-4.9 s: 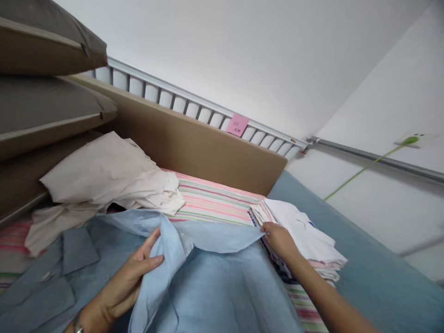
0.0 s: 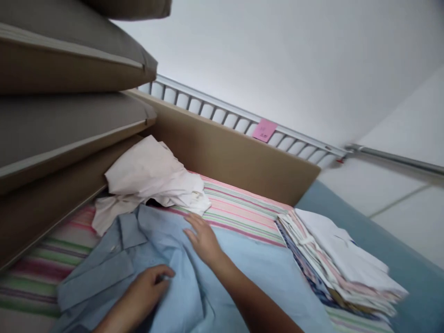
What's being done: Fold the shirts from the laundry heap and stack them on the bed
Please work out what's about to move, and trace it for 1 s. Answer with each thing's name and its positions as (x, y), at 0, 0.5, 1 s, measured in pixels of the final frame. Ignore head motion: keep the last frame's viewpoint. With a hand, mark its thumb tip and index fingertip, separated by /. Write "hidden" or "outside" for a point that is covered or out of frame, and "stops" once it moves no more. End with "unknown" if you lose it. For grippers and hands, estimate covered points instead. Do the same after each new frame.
light blue shirt: (194, 282) (205, 278) (218, 288)
right hand: (185, 229)/(186, 217) (259, 260)/(257, 248) (270, 259)/(271, 249)

